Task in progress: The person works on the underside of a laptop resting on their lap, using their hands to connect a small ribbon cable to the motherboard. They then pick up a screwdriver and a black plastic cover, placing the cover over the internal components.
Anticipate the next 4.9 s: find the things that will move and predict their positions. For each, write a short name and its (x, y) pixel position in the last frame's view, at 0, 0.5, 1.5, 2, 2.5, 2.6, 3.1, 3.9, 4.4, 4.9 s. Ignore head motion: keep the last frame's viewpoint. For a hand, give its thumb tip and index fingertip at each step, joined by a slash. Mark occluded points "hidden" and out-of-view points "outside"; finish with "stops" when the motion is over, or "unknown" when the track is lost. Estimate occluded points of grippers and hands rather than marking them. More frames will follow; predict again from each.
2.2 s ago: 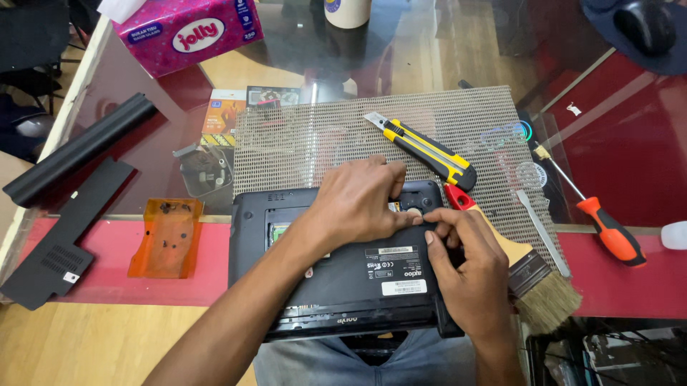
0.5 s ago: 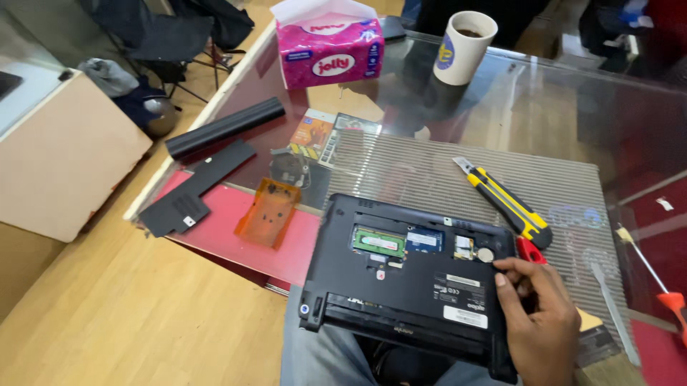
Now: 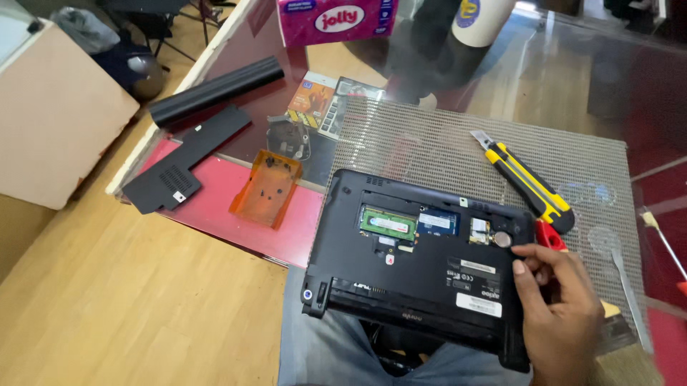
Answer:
orange and black screwdriver: (681, 273) (681, 273) (681, 273) (681, 273) outside outside (618, 269) (609, 258) (604, 261) (611, 266)
right hand: (522, 269)/(519, 255) (514, 269)/(514, 257) (523, 277)/(526, 270) (658, 323)/(656, 324) outside outside (626, 284)/(591, 306) (606, 277)/(609, 279) (604, 280)/(604, 283) (613, 289)/(600, 303)

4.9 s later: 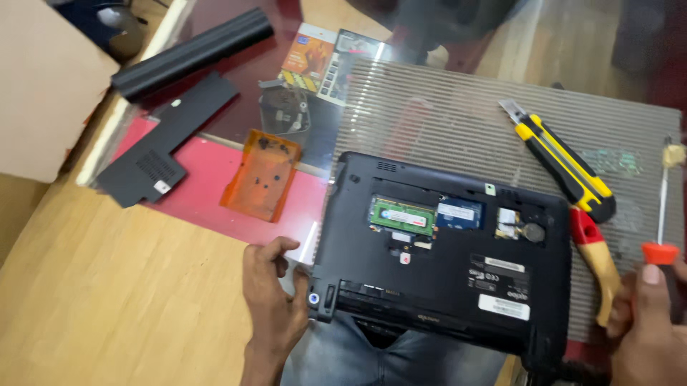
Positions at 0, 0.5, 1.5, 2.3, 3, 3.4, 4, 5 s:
black plastic laptop cover panel: (166, 137) (166, 137) (171, 139) (395, 190) (462, 223) (459, 223) (467, 219) (457, 213)
left hand: (296, 272)/(294, 249) (173, 240)/(176, 247) (186, 205)/(135, 159) (324, 267)/(359, 234) (429, 307)/(437, 244) (440, 294)/(458, 237) (441, 279)/(468, 231) (434, 275)/(463, 218)
right hand: (659, 278)/(640, 292) (647, 273)/(648, 277) (639, 275)/(652, 279) (642, 278)/(652, 283) (644, 280)/(651, 280) (645, 281)/(655, 276) (643, 279)/(649, 278) (645, 279)/(648, 277)

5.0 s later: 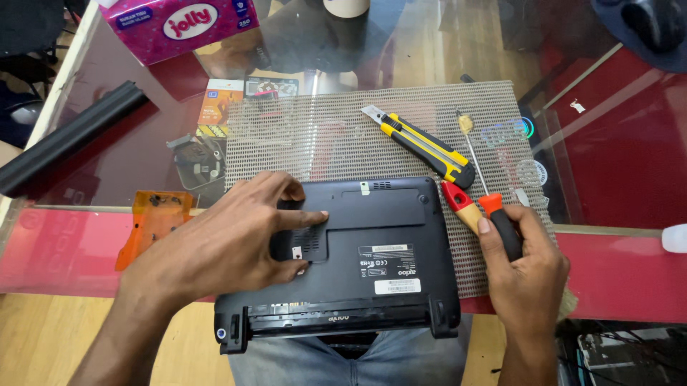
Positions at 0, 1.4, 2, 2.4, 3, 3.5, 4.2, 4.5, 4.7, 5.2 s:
orange and black screwdriver: (491, 203) (397, 240) (406, 239) (402, 242) (384, 246) (371, 247) (389, 228) (384, 240) stops
black plastic laptop cover panel: (343, 214) (330, 215) (341, 211) (330, 209) (320, 213) (322, 217) stops
left hand: (308, 277)/(327, 219) (302, 272)/(337, 220) (323, 259)/(344, 213) (347, 261)/(367, 226) (331, 273)/(336, 249) (316, 270)/(325, 251) (323, 317)/(304, 256) (285, 289)/(291, 264) (287, 281)/(293, 257) (245, 342)/(259, 285)
right hand: (486, 227)/(493, 224) (401, 259)/(401, 236) (409, 255)/(410, 243) (411, 255)/(411, 246) (391, 257)/(390, 255) (380, 254)/(383, 252) (386, 249)/(383, 225) (382, 259)/(379, 229) (382, 253)/(379, 223) (380, 259)/(383, 243)

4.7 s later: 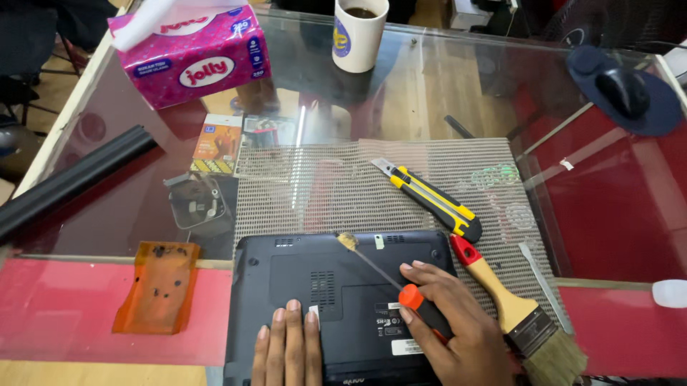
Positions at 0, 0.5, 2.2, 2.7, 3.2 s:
orange and black screwdriver: (410, 296) (411, 302) hidden (538, 333) hidden
left hand: (306, 343)/(312, 316) outside/(281, 350) (126, 300)/(133, 299) (144, 296)/(145, 284) (150, 314)/(166, 304)
right hand: (406, 314)/(403, 283) (405, 322)/(408, 305) (507, 280)/(506, 279) (509, 339)/(500, 331) (529, 365)/(514, 338)

